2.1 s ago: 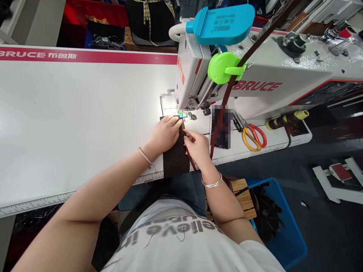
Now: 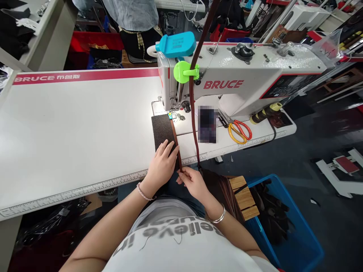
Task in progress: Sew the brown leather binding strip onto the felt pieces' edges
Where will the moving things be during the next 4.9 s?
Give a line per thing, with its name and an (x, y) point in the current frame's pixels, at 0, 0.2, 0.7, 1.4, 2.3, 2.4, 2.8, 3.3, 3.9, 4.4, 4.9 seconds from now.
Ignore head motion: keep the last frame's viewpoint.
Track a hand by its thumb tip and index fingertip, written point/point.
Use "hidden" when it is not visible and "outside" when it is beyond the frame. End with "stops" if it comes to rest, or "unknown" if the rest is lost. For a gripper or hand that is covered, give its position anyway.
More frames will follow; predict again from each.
brown leather binding strip: (181, 168) (185, 174) (200, 187) (191, 177) (206, 155) (209, 162) (192, 160) (197, 143) (210, 163) (188, 136) (207, 161)
left hand: (173, 157)/(179, 147) (172, 159)/(181, 150) (179, 166)/(186, 159) stops
right hand: (178, 173)/(177, 174) (183, 181)/(180, 180) (210, 199)/(210, 204) (218, 193)/(215, 184) (209, 162)/(203, 167) (212, 171)/(209, 177) (222, 171)/(218, 167) (193, 142)/(184, 140) (216, 186)/(216, 187) (186, 137)/(179, 132) (211, 172)/(208, 178)

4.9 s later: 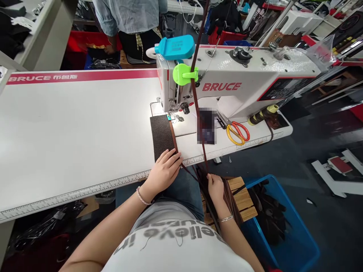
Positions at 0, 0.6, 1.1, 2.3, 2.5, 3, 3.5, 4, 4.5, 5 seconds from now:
brown leather binding strip: (205, 162) (185, 170) (182, 169) (181, 163) (181, 161) (183, 160) stops
left hand: (178, 167)/(184, 160) (177, 168)/(184, 160) (175, 167)/(178, 156) (172, 165)/(177, 155) (174, 165)/(177, 154) (172, 165)/(174, 154) (146, 113)/(154, 112) (157, 106)/(165, 106) (157, 106)/(165, 109) (157, 109)/(170, 108)
right hand: (210, 174)/(207, 179) (181, 173)/(180, 169) (183, 171)/(181, 177) (181, 165)/(178, 170) (181, 164)/(179, 170) (181, 165)/(182, 169) (181, 164)/(181, 169) (183, 165)/(181, 173) stops

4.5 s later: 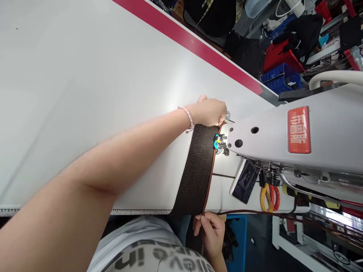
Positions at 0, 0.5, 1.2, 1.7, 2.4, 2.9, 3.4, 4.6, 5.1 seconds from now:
dark brown felt piece: (194, 175) (195, 176) (192, 175) (189, 173) (174, 177) (174, 179) (174, 179) outside outside
brown leather binding strip: (204, 207) (205, 207) (201, 200) (198, 202) (180, 219) (188, 214) (203, 199) (215, 252) (215, 192)
left hand: (210, 121)/(216, 128) (208, 123)/(222, 130) (215, 127)/(217, 128) (204, 126)/(210, 123) (183, 134)/(187, 133) (183, 134)/(187, 133) (183, 134)/(187, 131) (175, 262)/(192, 252) (182, 247)/(183, 248)
right hand: (201, 215)/(194, 221) (201, 215)/(194, 220) (203, 216)/(195, 218) (197, 225)/(191, 224) (173, 254)/(172, 255) (187, 246)/(182, 245) (202, 232)/(196, 227) unknown

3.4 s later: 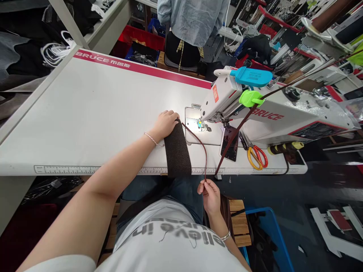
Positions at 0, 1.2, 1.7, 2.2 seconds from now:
dark brown felt piece: (178, 153) (242, 236) (245, 235) (208, 213)
brown leather binding strip: (205, 170) (223, 205) (213, 163) (213, 163)
left hand: (176, 121)/(178, 120) (191, 210)/(203, 204) (197, 209)/(199, 211) (196, 212)/(199, 210)

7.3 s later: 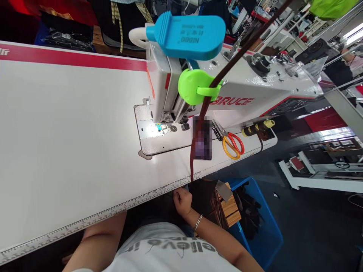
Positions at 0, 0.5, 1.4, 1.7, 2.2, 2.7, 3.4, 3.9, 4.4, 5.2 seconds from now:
small metal bobbin case with bobbin: hidden hidden (136, 262) (142, 256) (150, 234) (145, 231) (144, 227) (145, 230) stops
right hand: (176, 191)/(174, 196) (174, 192)/(172, 194) (164, 223)/(155, 216) (141, 259)/(139, 246) (150, 234)/(151, 225) (145, 229)/(145, 221) (149, 223)/(153, 221) (150, 224)/(154, 223) (155, 220)/(159, 218) (146, 229)/(146, 212)

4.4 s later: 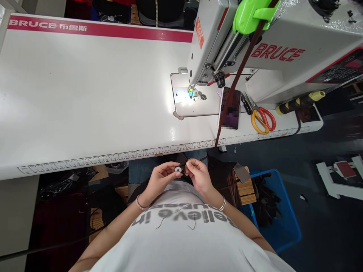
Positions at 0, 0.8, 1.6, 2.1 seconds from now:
small metal bobbin case with bobbin: (178, 170) (178, 171) (172, 166) (164, 171)
left hand: (180, 173)/(179, 166) (180, 174)/(177, 159) (116, 172)/(117, 173) (98, 188)/(101, 177)
right hand: (187, 163)/(187, 166) (179, 168)/(177, 161) (169, 166)/(173, 161) (161, 170)/(166, 164)

